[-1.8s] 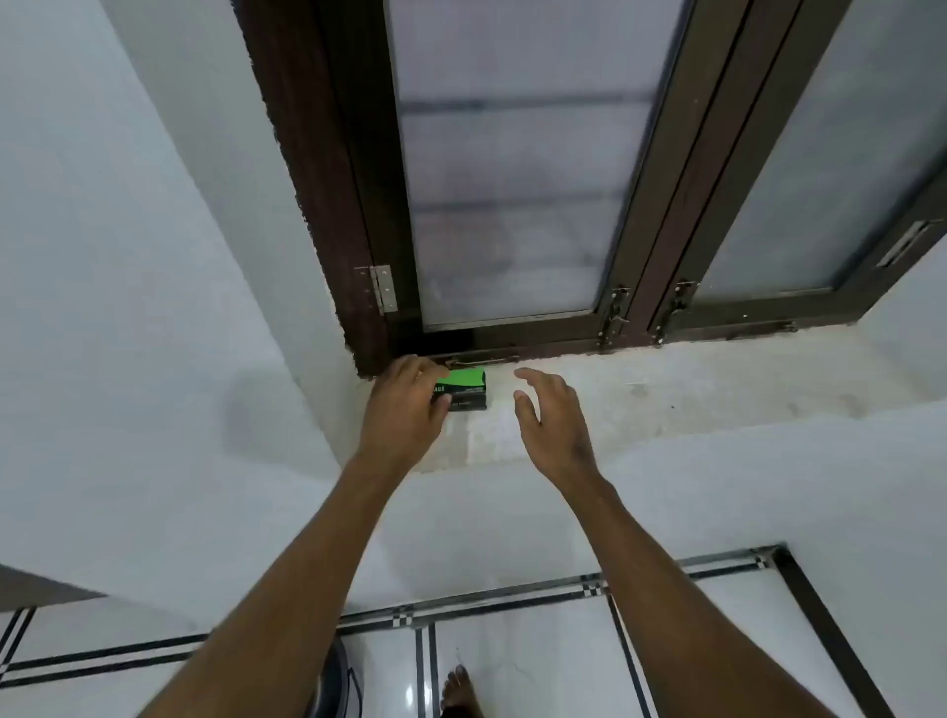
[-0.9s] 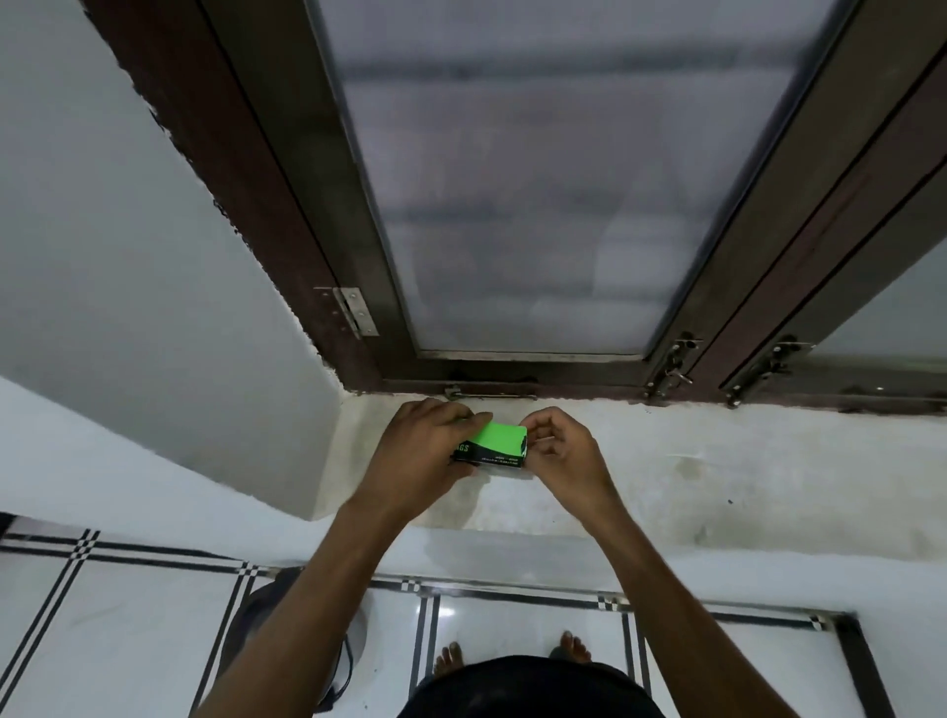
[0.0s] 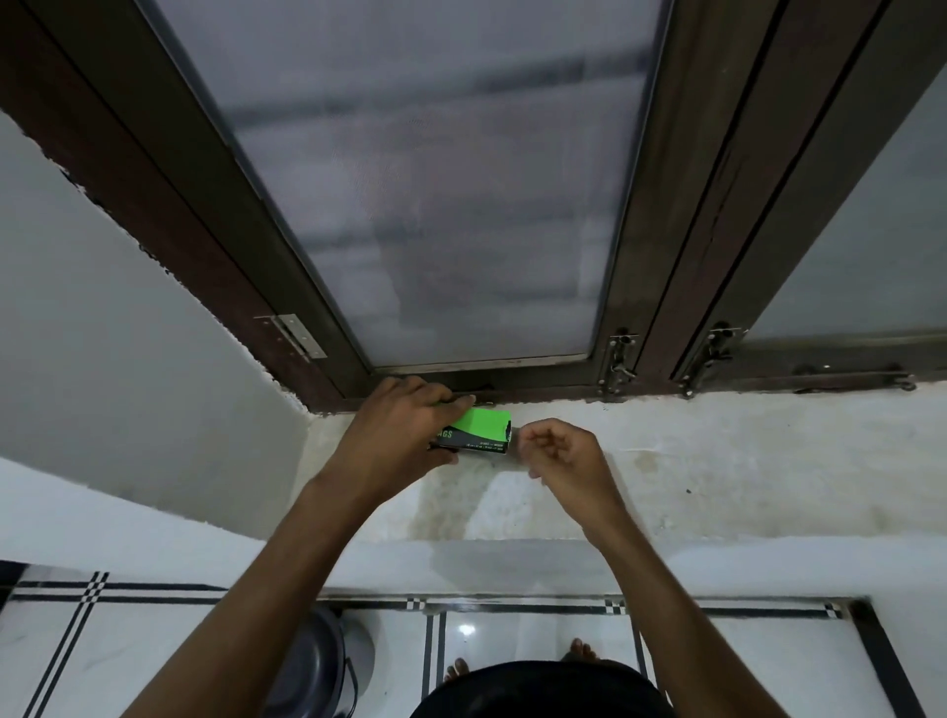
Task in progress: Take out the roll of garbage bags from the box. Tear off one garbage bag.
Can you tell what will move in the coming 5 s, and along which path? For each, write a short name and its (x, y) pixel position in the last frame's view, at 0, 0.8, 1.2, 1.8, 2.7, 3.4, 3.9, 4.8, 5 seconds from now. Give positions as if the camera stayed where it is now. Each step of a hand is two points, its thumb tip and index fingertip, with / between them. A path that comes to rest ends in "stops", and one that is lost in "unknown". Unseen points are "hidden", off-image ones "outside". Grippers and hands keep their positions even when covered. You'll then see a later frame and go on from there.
green and black garbage bag box: (466, 428) (472, 449) (467, 465) (404, 460) (393, 462) stops
black roll of garbage bags: hidden hidden (515, 470) (537, 475) (546, 473) (492, 481) (506, 473) (520, 480) (539, 480)
single black garbage bag: hidden hidden hidden hidden hidden (550, 460) (605, 442) (657, 459) (676, 468)
left hand: (443, 469)/(461, 402) (470, 469)/(482, 407) (459, 499)/(473, 432) (411, 497)/(413, 430) (550, 493)/(539, 467) (486, 446)/(511, 438) (504, 443)/(530, 434) (556, 457)/(535, 435) (573, 458)/(554, 436)
right hand: (527, 447)/(517, 436) (511, 463)/(497, 457) (521, 474)/(516, 482) (570, 465)/(576, 421) (568, 451)/(547, 435) (594, 431)/(584, 436) (683, 401)/(655, 383) (802, 416)/(820, 388) (620, 427)/(615, 401)

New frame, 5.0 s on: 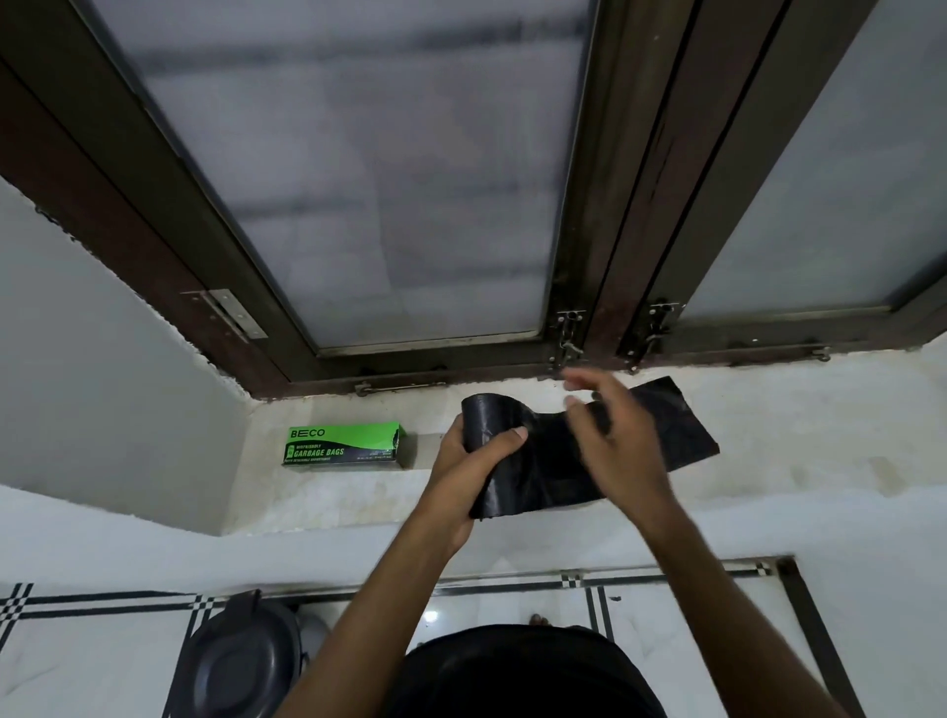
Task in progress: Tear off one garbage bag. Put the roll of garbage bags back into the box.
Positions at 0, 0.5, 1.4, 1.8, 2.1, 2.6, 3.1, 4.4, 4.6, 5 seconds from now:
black roll of garbage bags: (491, 454) (479, 470) (469, 449) (474, 446) (471, 446) (471, 441) (474, 435) (434, 433) (443, 429) (481, 436)
single black garbage bag: (621, 437) (588, 445) (607, 411) (655, 415) (650, 417) (660, 419) stops
left hand: (524, 432)/(507, 412) (486, 433)/(513, 430) (486, 433)/(495, 420) (486, 429)/(497, 418) (490, 435)/(499, 417) (494, 429)/(483, 413) (500, 428)/(482, 404) (461, 408)/(446, 392) (465, 403)/(445, 381) (374, 453)/(368, 413)
right hand: (569, 400)/(564, 375) (544, 406)/(561, 427) (637, 363)/(666, 366) (552, 393)/(548, 361) (510, 433)/(522, 445) (527, 414)/(547, 426) (531, 407)/(549, 420) (474, 445)/(474, 414) (464, 455)/(469, 423) (495, 462)/(502, 425)

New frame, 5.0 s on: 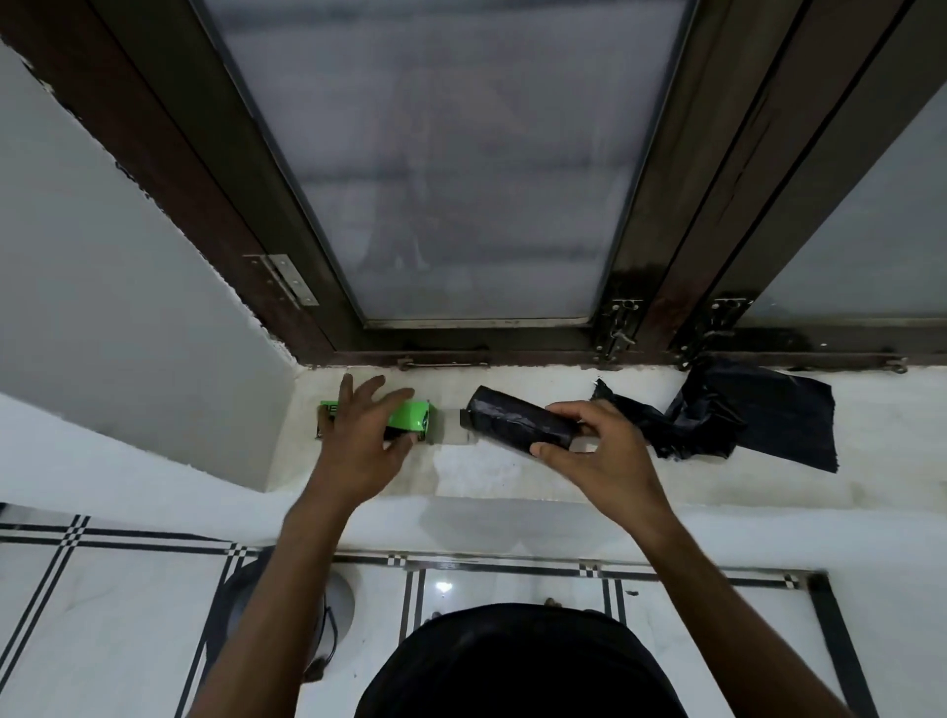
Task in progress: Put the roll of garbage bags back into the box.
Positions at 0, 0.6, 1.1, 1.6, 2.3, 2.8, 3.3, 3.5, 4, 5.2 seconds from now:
green and black garbage bag box: (377, 419) (403, 427) (402, 418) (408, 420) (426, 422) (418, 418) (434, 426) (433, 427) (439, 438) (357, 422)
black roll of garbage bags: (521, 420) (492, 437) (493, 424) (503, 423) (470, 427) (459, 421) hidden hidden hidden hidden
left hand: (412, 428)/(409, 388) (417, 459)/(408, 406) (414, 452)/(402, 398) (426, 449)/(415, 395) (440, 449)/(429, 395) (430, 448)/(418, 395) (447, 459)/(435, 401) (443, 457)/(431, 401) (448, 465)/(440, 405) (359, 448)/(358, 393)
right hand: (533, 448)/(543, 411) (505, 463)/(509, 420) (521, 454)/(508, 407) (545, 443)/(523, 405) (492, 447)/(473, 403) (526, 408)/(506, 400) (479, 419)/(477, 413) (485, 416)/(473, 408) (486, 424)/(485, 410) (426, 428)/(410, 404)

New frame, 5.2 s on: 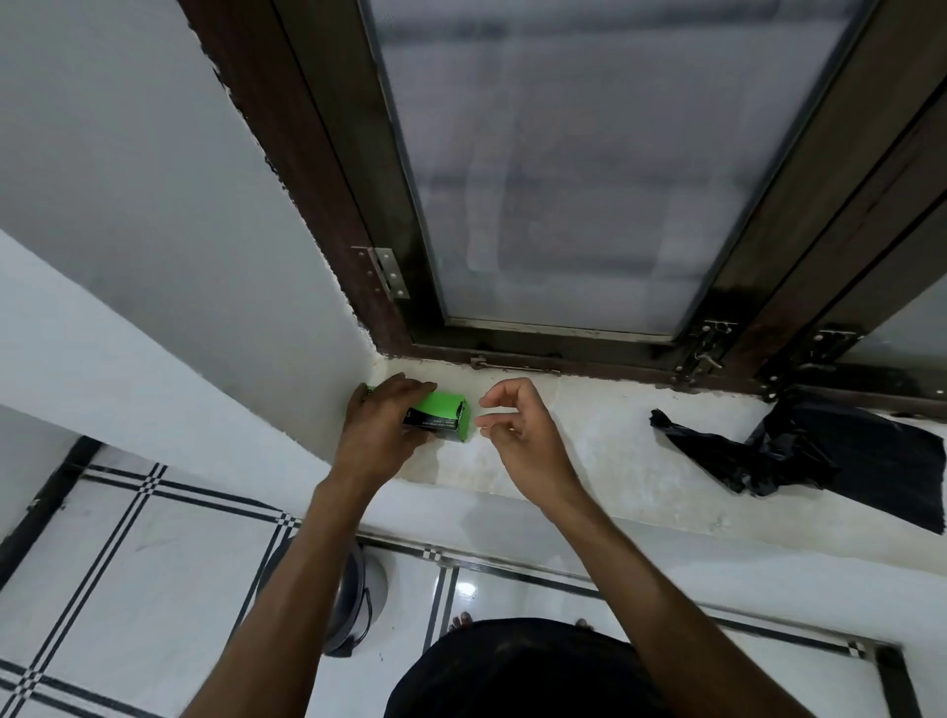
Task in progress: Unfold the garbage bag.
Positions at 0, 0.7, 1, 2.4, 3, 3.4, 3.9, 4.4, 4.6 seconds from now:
single black garbage bag: (811, 454) (803, 449) (789, 450) outside outside outside outside outside outside
left hand: (429, 438)/(433, 385) (737, 479)/(758, 472) (766, 520)/(784, 519) outside outside outside outside outside outside
right hand: (498, 426)/(488, 402) (919, 463)/(917, 441) (896, 472)/(899, 477) outside outside outside outside outside outside

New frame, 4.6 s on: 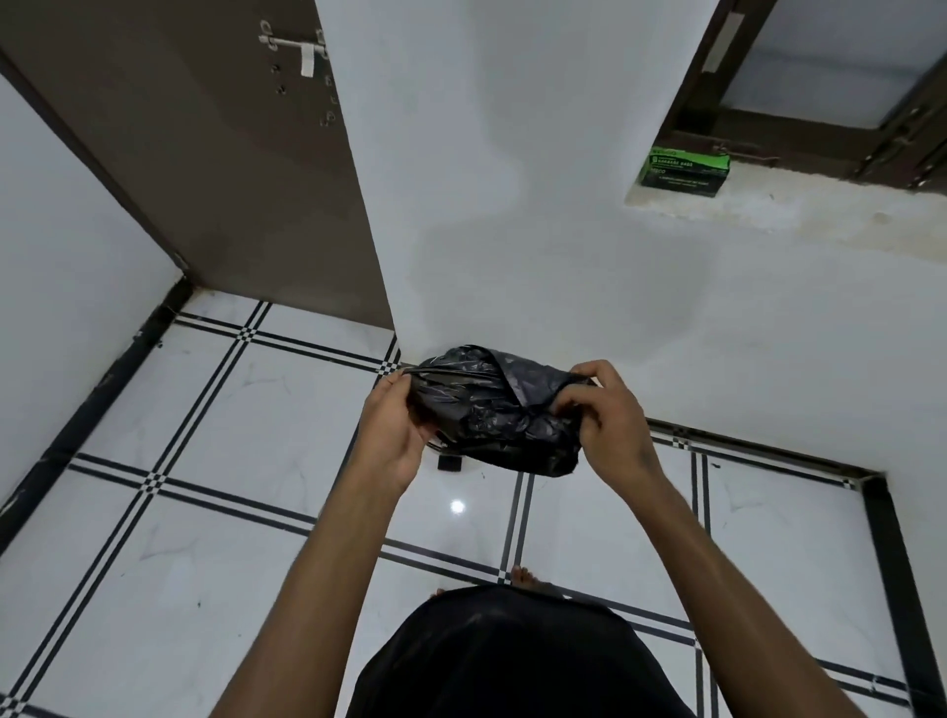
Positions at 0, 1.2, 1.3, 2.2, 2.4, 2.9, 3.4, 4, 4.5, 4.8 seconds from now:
single black garbage bag: (497, 409) (526, 374) (523, 375) (530, 365) (518, 445) (530, 395) (509, 385) (417, 353) (412, 352) (400, 368)
left hand: (414, 378)/(426, 369) (392, 369)/(410, 363) (394, 371)/(417, 357) (411, 399)/(421, 385) (397, 440)/(406, 416) (392, 423)/(403, 406) (455, 393)/(437, 389) (295, 367)/(302, 341) (303, 358)/(303, 348) (295, 340)/(303, 339)
right hand: (597, 418)/(555, 415) (635, 365)/(639, 372) (641, 362)/(641, 360) (626, 412)/(622, 407) (626, 449)/(613, 444) (632, 422)/(626, 409) (586, 375)/(590, 364) (510, 366)/(520, 354) (496, 360)/(511, 350) (497, 376)/(489, 373)

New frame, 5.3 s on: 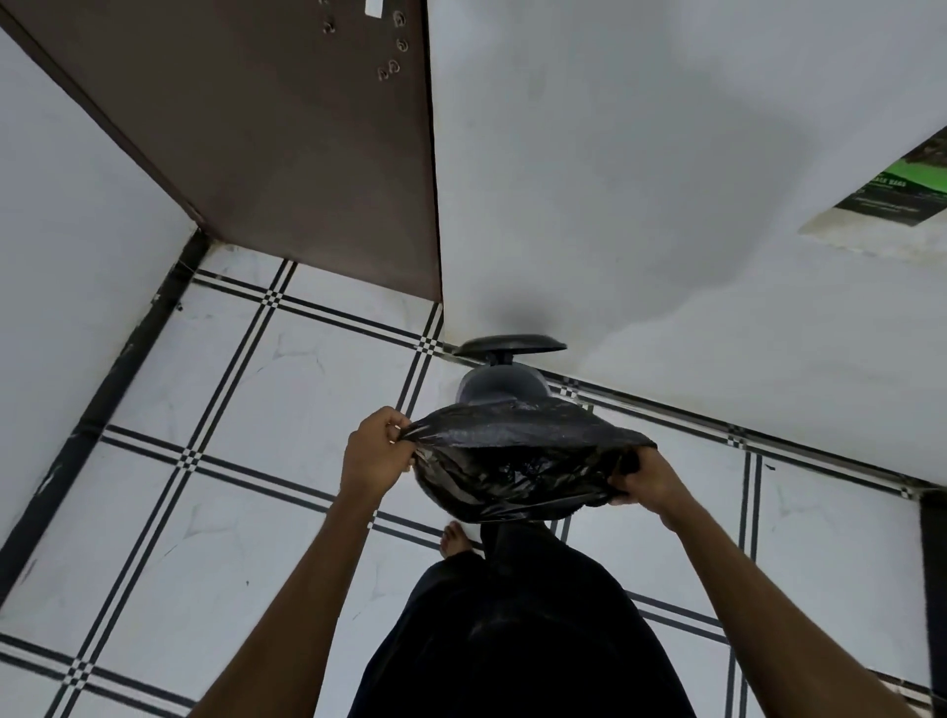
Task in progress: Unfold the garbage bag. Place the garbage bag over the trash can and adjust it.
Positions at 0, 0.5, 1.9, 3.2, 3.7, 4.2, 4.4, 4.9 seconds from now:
single black garbage bag: (521, 460) (529, 417) (516, 409) stops
left hand: (405, 448)/(410, 435) (439, 408)/(445, 421) (473, 383)/(472, 381) unknown
right hand: (618, 484)/(608, 453) (610, 445)/(603, 425) (572, 409)/(569, 412) (571, 402)/(556, 384) (567, 411)/(563, 411) (567, 445)/(574, 437) (562, 449)/(563, 446) (561, 450)/(559, 444)

